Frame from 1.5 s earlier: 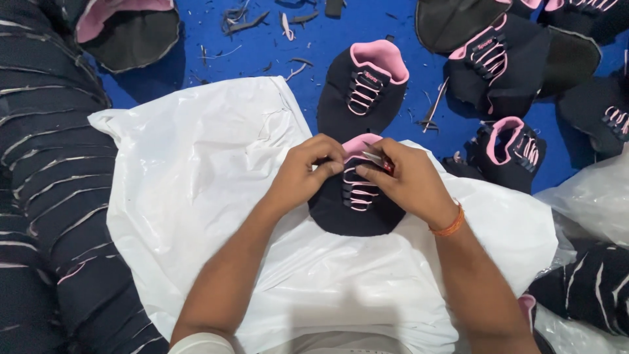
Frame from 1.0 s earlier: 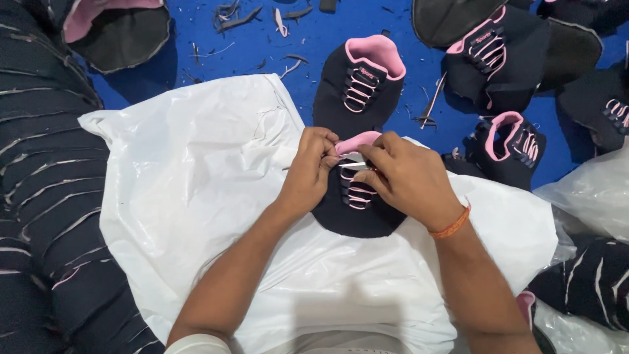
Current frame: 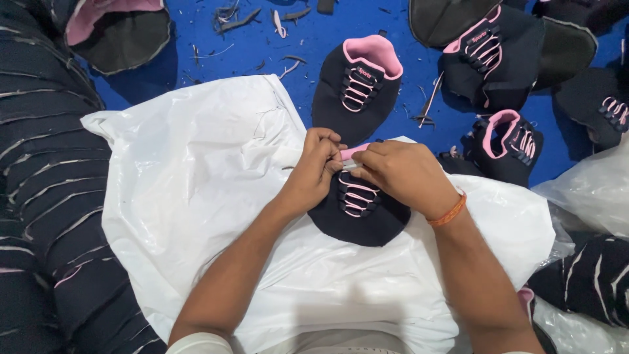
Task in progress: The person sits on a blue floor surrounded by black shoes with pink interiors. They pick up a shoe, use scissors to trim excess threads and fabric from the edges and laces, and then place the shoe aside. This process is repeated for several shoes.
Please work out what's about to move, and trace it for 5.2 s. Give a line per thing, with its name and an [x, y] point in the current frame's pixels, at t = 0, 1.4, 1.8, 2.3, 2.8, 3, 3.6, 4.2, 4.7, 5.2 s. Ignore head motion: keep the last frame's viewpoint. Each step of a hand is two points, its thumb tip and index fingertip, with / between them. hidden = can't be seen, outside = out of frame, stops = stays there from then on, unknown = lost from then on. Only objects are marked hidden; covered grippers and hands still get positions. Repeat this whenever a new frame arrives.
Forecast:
black shoe upper with pink lining: [359, 205] [346, 200] [347, 134] [325, 118] [312, 131] [312, 110] [349, 134] [348, 138] [349, 129] [351, 141]
red-handled thread scissors: [354, 165] [356, 167] [366, 174] [400, 156] [347, 195] [391, 179] [434, 135] [421, 135] [421, 134] [428, 129]
left hand: [340, 160]/[336, 159] [314, 145]/[314, 143] [322, 159]/[330, 132] [342, 181]/[340, 160] [299, 139]/[301, 121] [297, 143]/[297, 115] [322, 179]/[325, 154] [314, 158]/[326, 130] [319, 160]/[325, 148] [318, 164]/[326, 146]
right hand: [353, 174]/[361, 161] [351, 178]/[355, 158] [376, 163]/[369, 158] [368, 165]/[371, 129] [353, 182]/[328, 168] [369, 168]/[366, 157] [383, 155]/[384, 106] [384, 167]/[373, 110] [369, 181]/[366, 134] [382, 187]/[373, 116]

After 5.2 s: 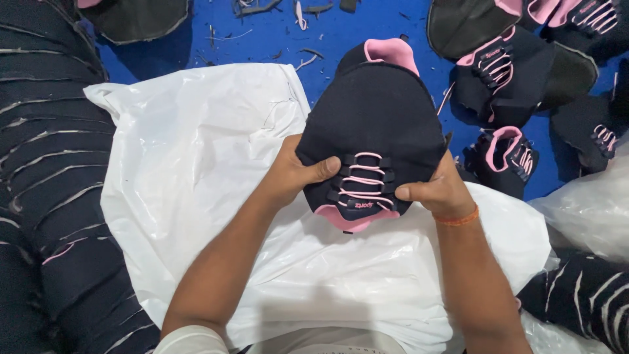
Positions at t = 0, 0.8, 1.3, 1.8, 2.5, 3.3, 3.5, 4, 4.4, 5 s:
black shoe upper with pink lining: [371, 146] [358, 111] [364, 99] [349, 101] [326, 100] [219, 27] [146, 20] [150, 15] outside [141, 1]
red-handled thread scissors: [447, 142] [458, 128] [438, 132] [443, 142] [441, 135] [409, 126] [406, 129] [374, 145] [379, 134] [374, 135]
left hand: [337, 164]/[343, 148] [322, 150]/[325, 144] [338, 161]/[324, 182] [339, 166]/[323, 188] [332, 159]/[323, 178] [206, 30]/[186, 9] [146, 42]/[136, 22] [122, 18]/[89, 7] [214, 7]/outside [190, 21]/outside
right hand: [396, 194]/[394, 124] [413, 133]/[418, 115] [399, 149]/[401, 112] [401, 153]/[406, 117] [402, 146]/[403, 114] [379, 126]/[377, 118] [378, 132]/[375, 127] [360, 144]/[359, 135] [363, 138]/[362, 127] [364, 143]/[364, 135]

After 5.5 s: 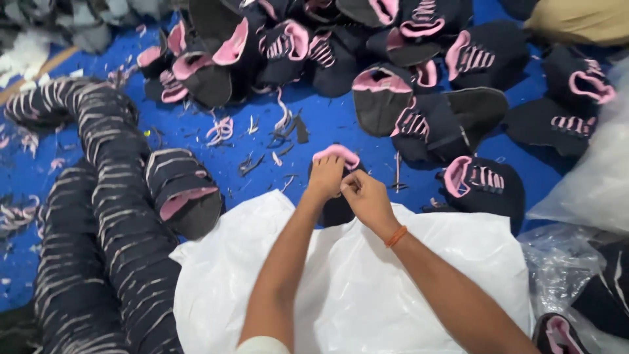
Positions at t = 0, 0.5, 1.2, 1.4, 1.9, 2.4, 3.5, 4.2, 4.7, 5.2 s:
black shoe upper with pink lining: [335, 182] [317, 166] [328, 167] [331, 167] [330, 167] [330, 168] [336, 205] [342, 202] [346, 196] [310, 183]
red-handled thread scissors: [352, 187] [371, 167] [371, 155] [373, 157] [369, 157] [371, 159] hidden [363, 162] [373, 149] [323, 201]
left hand: [344, 180]/[344, 161] [285, 175]/[286, 170] [297, 197]/[305, 197] [297, 195]/[302, 194] [304, 197]/[307, 189] [319, 211]/[309, 185] [308, 200]/[315, 190] [307, 195]/[319, 192] [326, 230]/[333, 215] [311, 209]/[310, 198]
right hand: [343, 185]/[344, 183] [345, 173]/[355, 163] [352, 161]/[354, 152] [356, 165]/[356, 151] [345, 160]/[350, 143] [351, 161]/[356, 158] [337, 187]/[334, 168] [345, 179]/[344, 163] [352, 162]/[357, 149] [327, 208]/[326, 189]

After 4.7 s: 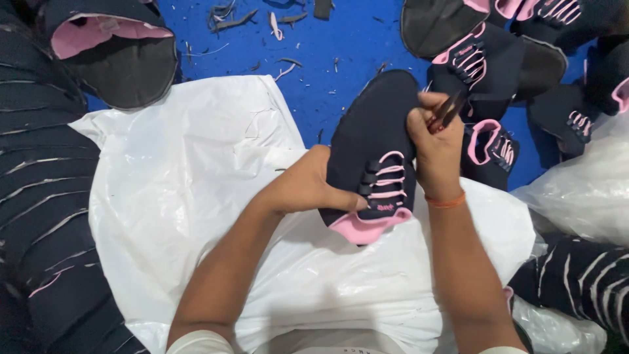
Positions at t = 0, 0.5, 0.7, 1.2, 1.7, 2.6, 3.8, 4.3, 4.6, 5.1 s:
black shoe upper with pink lining: [375, 157] [330, 117] [333, 115] [333, 119] [337, 130] [335, 128] [334, 128] [337, 128] [332, 126] [331, 124]
red-handled thread scissors: [444, 114] [358, 161] [358, 161] [354, 164] [349, 167] [354, 168] stops
left hand: [358, 208]/[366, 186] [331, 162]/[331, 144] [329, 162]/[331, 145] [328, 164]/[327, 151] [329, 168]/[328, 155] [329, 177]/[332, 161] [324, 172]/[326, 159] [324, 173]/[327, 157] [322, 172]/[325, 157] [325, 179]/[330, 155]
right hand: [408, 117]/[417, 99] [358, 172]/[371, 148] [356, 174]/[364, 152] [354, 176]/[361, 156] [354, 181]/[355, 158] [357, 178]/[361, 163] [353, 186]/[368, 168] [352, 182]/[358, 167] [349, 183]/[360, 165] [353, 180]/[363, 162]

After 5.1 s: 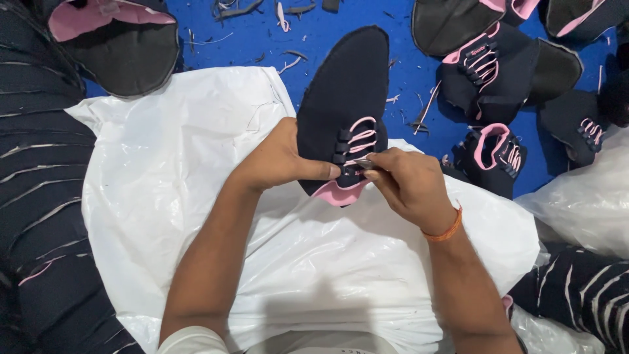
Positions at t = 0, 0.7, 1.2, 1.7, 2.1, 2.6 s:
black shoe upper with pink lining: [342, 118] [349, 100] [361, 144] [351, 142] [362, 149] [361, 157]
red-handled thread scissors: [365, 164] [410, 152] [411, 150] [378, 166] [374, 161] [393, 164]
left hand: [333, 175]/[339, 150] [358, 144]/[336, 106] [359, 176]/[366, 134] [347, 146]/[341, 124] [352, 161]/[352, 132] [354, 161]/[351, 134]
right hand: [362, 177]/[373, 159] [381, 147]/[404, 124] [379, 155]/[401, 125] [376, 176]/[395, 150] [366, 174]/[387, 150] [379, 172]/[393, 151]

